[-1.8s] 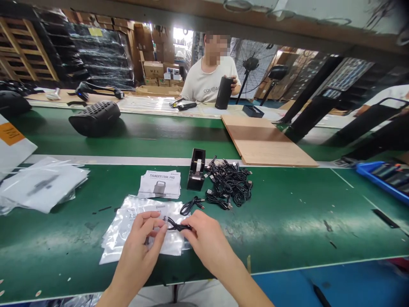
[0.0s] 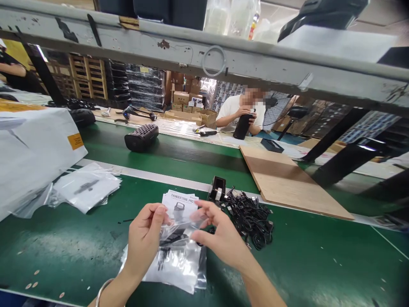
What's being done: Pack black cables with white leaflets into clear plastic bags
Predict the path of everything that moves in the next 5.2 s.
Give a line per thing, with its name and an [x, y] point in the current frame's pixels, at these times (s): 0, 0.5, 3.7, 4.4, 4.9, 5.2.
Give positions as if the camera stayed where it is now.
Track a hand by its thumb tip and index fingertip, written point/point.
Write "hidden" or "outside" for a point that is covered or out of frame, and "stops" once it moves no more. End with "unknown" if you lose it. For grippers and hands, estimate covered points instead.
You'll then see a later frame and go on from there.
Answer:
coiled black cable: [173, 240] [177, 248] hidden hidden hidden hidden
white leaflet: [181, 205] [181, 205] [182, 207] [184, 207] [189, 203] [214, 237]
left hand: [161, 206]/[165, 214] [172, 218]/[175, 219] [166, 201]/[162, 200] [170, 203]/[169, 199] [171, 198]/[168, 209] [182, 221]/[183, 220]
right hand: [193, 229]/[196, 204] [196, 224]/[192, 223] unknown

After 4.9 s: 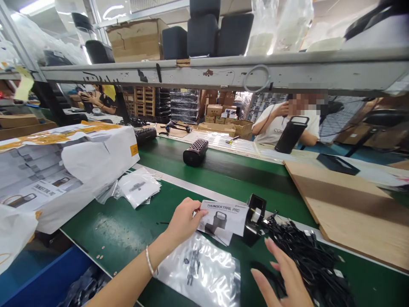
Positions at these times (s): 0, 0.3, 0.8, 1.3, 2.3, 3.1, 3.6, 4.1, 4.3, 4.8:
white leaflet: [223, 218] [252, 265] outside [270, 304] outside [210, 267] [205, 262] [200, 258] [198, 259] [195, 257]
clear plastic bag: [199, 269] [199, 269] [196, 260] stops
coiled black cable: [279, 275] [279, 275] [279, 275] [279, 275] [279, 275] [279, 275] [281, 276] [250, 284] [239, 286] [230, 269]
left hand: [205, 209]/[201, 219] [216, 236]/[216, 235] [220, 270]/[216, 280] [219, 273]/[218, 286] [219, 283]/[219, 285] [228, 288]/[227, 301] unknown
right hand: [259, 266]/[266, 238] [265, 269]/[256, 269] outside/[281, 306] outside/[274, 301] outside [227, 290]/[228, 295] [275, 279]/[270, 275] [246, 297]/[238, 289] [241, 294]/[234, 288] [230, 270]/[218, 254]

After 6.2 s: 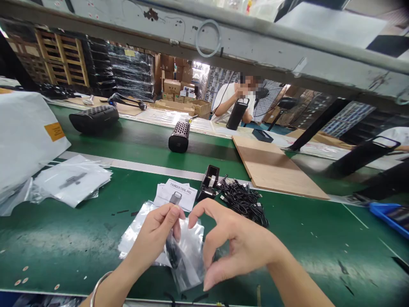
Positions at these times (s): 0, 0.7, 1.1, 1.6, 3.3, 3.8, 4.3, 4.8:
white leaflet: [187, 254] [184, 234] [184, 233] [186, 231] hidden hidden hidden hidden
clear plastic bag: [185, 253] [183, 230] [184, 231] [185, 231] hidden hidden hidden hidden
coiled black cable: [171, 252] [179, 239] [182, 245] [181, 243] hidden hidden hidden hidden
white leaflet: [179, 195] [179, 195] [179, 195] [179, 195] [178, 193] [188, 192] [192, 218] [187, 228]
left hand: [180, 207]/[183, 225] [182, 217]/[182, 206] [171, 211]/[179, 201] [181, 216]/[178, 226] unknown
right hand: [202, 299]/[213, 279] [201, 220]/[196, 226] [214, 222]/[201, 222] [210, 186]/[208, 193] [183, 209]/[186, 202] [193, 207]/[188, 212] [208, 220]/[204, 212] [200, 227]/[191, 223]

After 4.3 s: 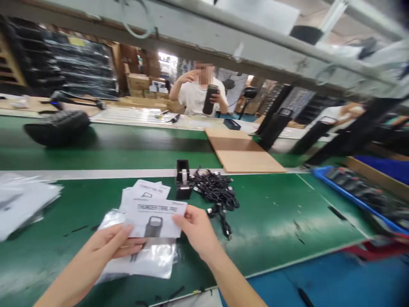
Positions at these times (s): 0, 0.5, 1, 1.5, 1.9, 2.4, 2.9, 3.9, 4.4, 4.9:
white leaflet: [155, 219] [145, 232] [146, 230] [156, 226] [177, 211] [197, 230] [197, 233] [179, 250] [145, 233] [135, 233]
clear plastic bag: [141, 256] [141, 256] [141, 256] [141, 256] [141, 256] [131, 245] [130, 244] [126, 244] [129, 243] [130, 240]
right hand: [170, 216]/[168, 210] [162, 226]/[155, 225] [164, 226]/[157, 228] [172, 223]/[166, 224] [185, 215]/[183, 218] [211, 232]/[209, 234] [209, 237]/[205, 232] [189, 257]/[185, 259] [163, 243]/[163, 251] [220, 233]/[222, 233]

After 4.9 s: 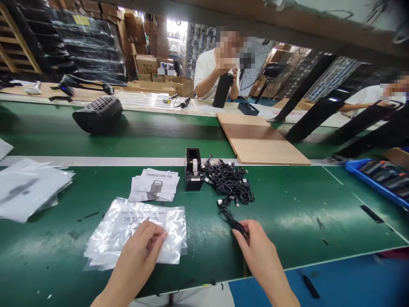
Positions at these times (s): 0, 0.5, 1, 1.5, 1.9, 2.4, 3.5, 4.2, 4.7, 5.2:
white leaflet: [144, 226] [145, 229] [145, 233] [144, 240] [138, 228] [147, 227] [156, 215] [153, 212] hidden hidden
clear plastic bag: [141, 230] [139, 232] [73, 225] [141, 240] [135, 226] [144, 225] [154, 219] [152, 216] hidden hidden
coiled black cable: [235, 224] [176, 235] [84, 226] [131, 246] [134, 235] [143, 236] [153, 233] [154, 233] hidden hidden
left hand: [164, 234]/[164, 243] [160, 236]/[161, 242] [65, 209]/[95, 168] [132, 210]/[137, 214] [128, 205]/[134, 206] [130, 207]/[132, 210] [146, 209]/[151, 205] [149, 217]/[151, 222] unknown
right hand: [235, 228]/[236, 228] [177, 239]/[171, 236] [92, 220]/[91, 230] [165, 227]/[159, 197] [160, 197]/[153, 202] [157, 205]/[157, 202] [191, 178]/[191, 183] [152, 211]/[158, 223] [156, 212]/[154, 206] [164, 194]/[155, 193]

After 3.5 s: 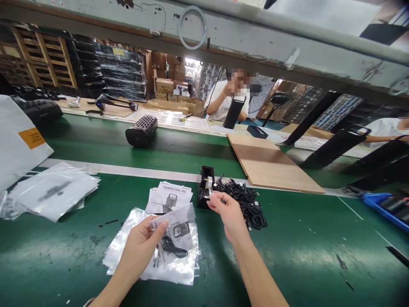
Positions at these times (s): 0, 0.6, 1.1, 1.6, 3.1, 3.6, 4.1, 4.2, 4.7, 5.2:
white leaflet: [174, 197] [174, 197] [174, 197] [172, 200] [219, 246] [213, 269] [203, 271] [197, 260] [200, 251] [191, 255]
clear plastic bag: [157, 258] [157, 258] [157, 258] [157, 258] [160, 246] stops
left hand: [169, 221]/[171, 218] [174, 229]/[172, 234] unknown
right hand: [209, 195]/[208, 200] [177, 223]/[179, 237] [175, 225]/[173, 219] [181, 208]/[172, 206] [234, 250]/[228, 240] [223, 265]/[217, 260] [221, 271]/[217, 286] [217, 260]/[218, 272] [221, 251]/[222, 259] [211, 253]/[213, 261]

